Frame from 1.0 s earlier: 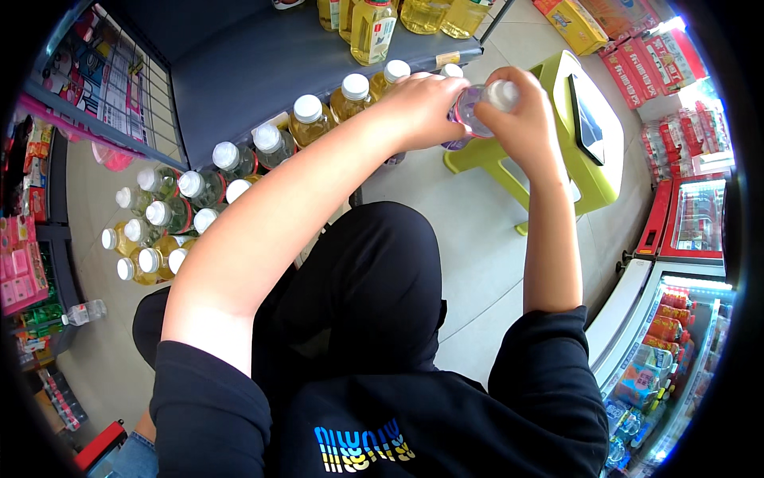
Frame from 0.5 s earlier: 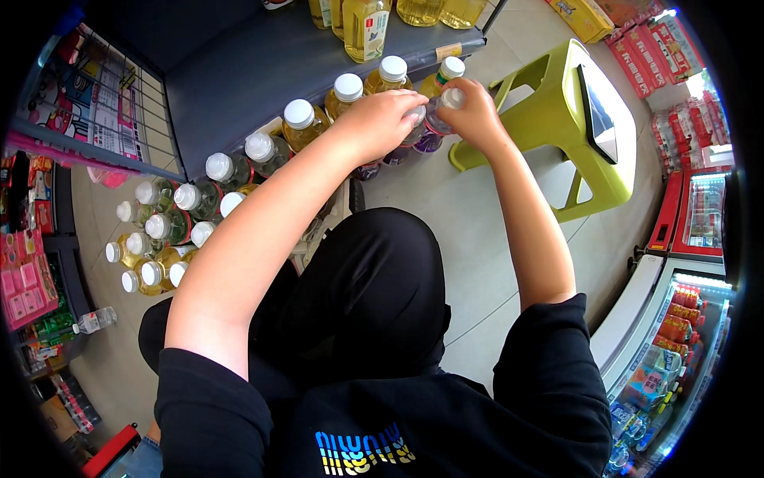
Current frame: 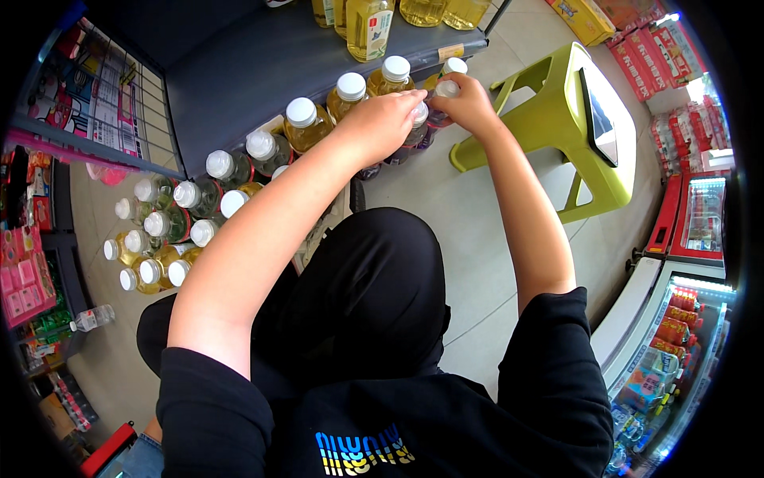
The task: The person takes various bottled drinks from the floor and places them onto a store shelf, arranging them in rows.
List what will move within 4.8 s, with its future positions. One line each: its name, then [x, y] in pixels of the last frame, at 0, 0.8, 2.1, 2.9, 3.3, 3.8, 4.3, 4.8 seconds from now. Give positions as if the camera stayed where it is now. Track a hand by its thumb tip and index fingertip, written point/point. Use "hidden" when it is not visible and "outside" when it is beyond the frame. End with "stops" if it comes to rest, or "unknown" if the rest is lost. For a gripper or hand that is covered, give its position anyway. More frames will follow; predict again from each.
large yellow tea bottle with white and red label: hidden outside outside outside outside [276, 9] [213, 56] [99, 221]
left hand: [415, 111]/[424, 93] [225, 174]/[223, 148] [229, 200]/[218, 167] [230, 205]/[217, 172] [228, 86]/[217, 56] [288, 7]/outside [263, 50]/outside [138, 254]/[54, 163]
right hand: [430, 101]/[436, 87] [317, 138]/[317, 101] [253, 123]/[244, 78] outside outside [261, 4]/outside [197, 44]/[195, 18] [62, 316]/[53, 272]

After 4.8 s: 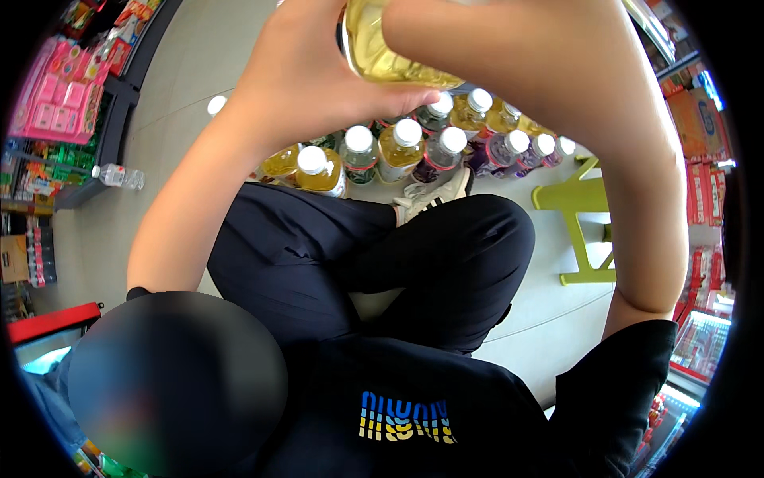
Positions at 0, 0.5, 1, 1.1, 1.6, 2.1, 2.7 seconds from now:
large yellow tea bottle with white and red label: [388, 45] [274, 87] [553, 117] [575, 136] [558, 181] [514, 186] [508, 184]
left hand: [418, 97]/outside [298, 114]/[272, 42] [536, 183]/[548, 61] [553, 192]/[566, 80] [545, 204]/[553, 147] [506, 183]/[511, 172] [506, 189]/[510, 175]
right hand: [422, 52]/[416, 22] [305, 103]/[316, 74] [560, 85]/[586, 81] [589, 108]/[608, 104] [575, 170]/[582, 162] [527, 179]/[532, 175] [518, 179]/[525, 165]

